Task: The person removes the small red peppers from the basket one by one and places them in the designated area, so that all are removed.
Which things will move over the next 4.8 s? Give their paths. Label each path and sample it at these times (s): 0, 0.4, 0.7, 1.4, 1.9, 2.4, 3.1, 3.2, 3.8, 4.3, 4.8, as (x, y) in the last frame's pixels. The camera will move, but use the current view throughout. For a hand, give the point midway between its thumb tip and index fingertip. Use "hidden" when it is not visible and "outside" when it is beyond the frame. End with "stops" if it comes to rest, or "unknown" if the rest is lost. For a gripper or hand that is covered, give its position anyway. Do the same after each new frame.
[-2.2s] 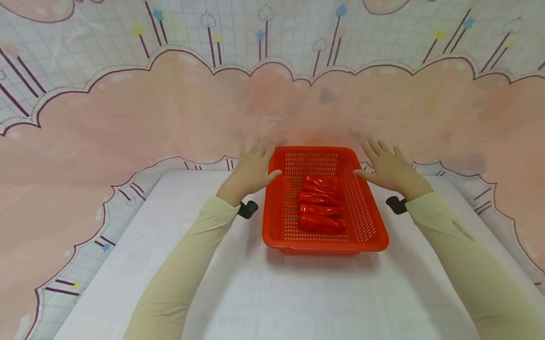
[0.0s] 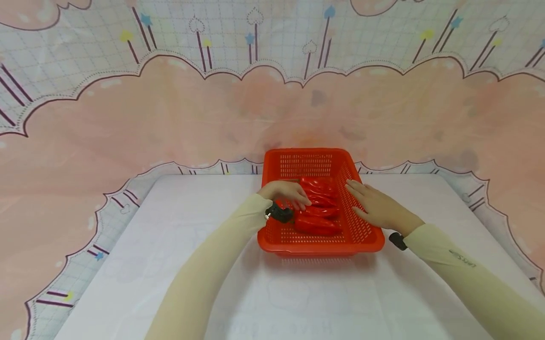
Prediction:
small red pepper: (317, 226) (317, 226) (317, 226) (317, 226) (317, 226) (318, 228) (325, 231) (327, 232) (330, 235) (326, 230) (323, 225)
left hand: (303, 205) (306, 210) (302, 214) (300, 217) (297, 217) (298, 220) (312, 226) (315, 230) (314, 236) (309, 228) (305, 217)

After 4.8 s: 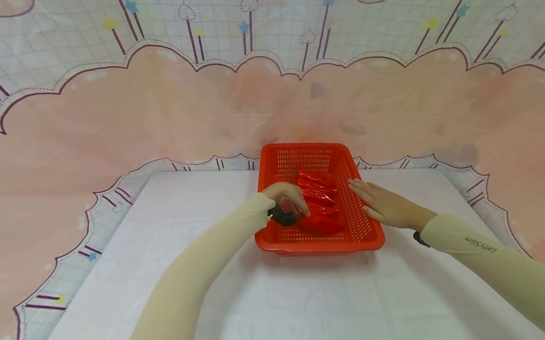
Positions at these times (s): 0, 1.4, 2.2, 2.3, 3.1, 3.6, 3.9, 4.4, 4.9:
small red pepper: (321, 223) (326, 216) (333, 222) (333, 223) (330, 218) (327, 187) (322, 166) (305, 149) (284, 145)
left hand: (302, 215) (308, 205) (316, 213) (316, 214) (310, 202) (306, 178) (298, 161) (280, 147) (257, 145)

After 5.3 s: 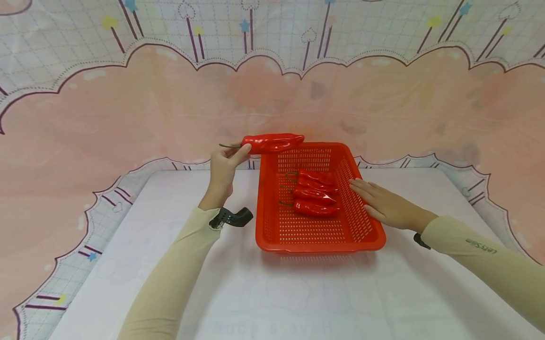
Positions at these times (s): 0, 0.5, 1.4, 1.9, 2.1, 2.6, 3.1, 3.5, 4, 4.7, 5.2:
small red pepper: (271, 144) (261, 147) (246, 150) (242, 156) (242, 156) (235, 161) (225, 166) (219, 175) (222, 179) (220, 185) (220, 186)
left hand: (244, 145) (235, 148) (220, 151) (217, 158) (217, 158) (210, 162) (200, 168) (196, 173) (200, 177) (199, 183) (198, 186)

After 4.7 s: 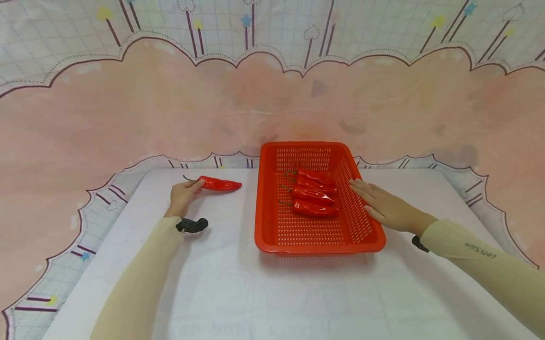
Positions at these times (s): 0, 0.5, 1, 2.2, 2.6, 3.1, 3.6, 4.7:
left hand: (197, 181) (195, 184) (194, 189) (199, 179) (206, 174) (209, 175) (212, 174) (197, 185)

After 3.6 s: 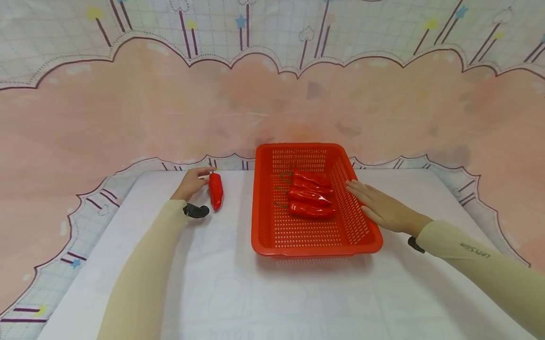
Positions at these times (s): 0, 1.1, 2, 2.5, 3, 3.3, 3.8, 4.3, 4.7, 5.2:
left hand: (206, 176) (192, 188) (186, 170) (211, 152) (267, 161) (289, 171) (293, 191) (292, 194) (292, 199) (293, 206)

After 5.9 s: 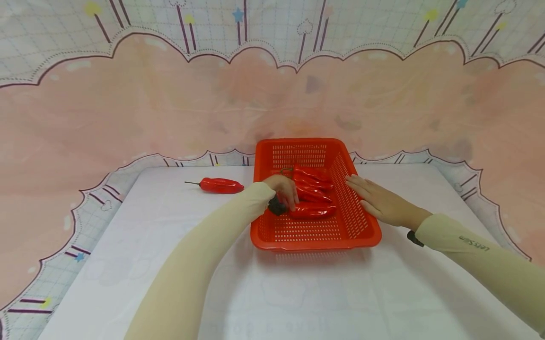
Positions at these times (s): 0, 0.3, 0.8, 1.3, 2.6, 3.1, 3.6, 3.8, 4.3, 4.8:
small red pepper: (312, 211) (312, 210) (312, 207) (311, 204) (312, 169) (307, 164) (298, 160) (296, 159) (289, 157) (271, 157)
left hand: (291, 208) (292, 207) (292, 202) (290, 195) (288, 168) (281, 164) (273, 162) (270, 162) (263, 161) (247, 160)

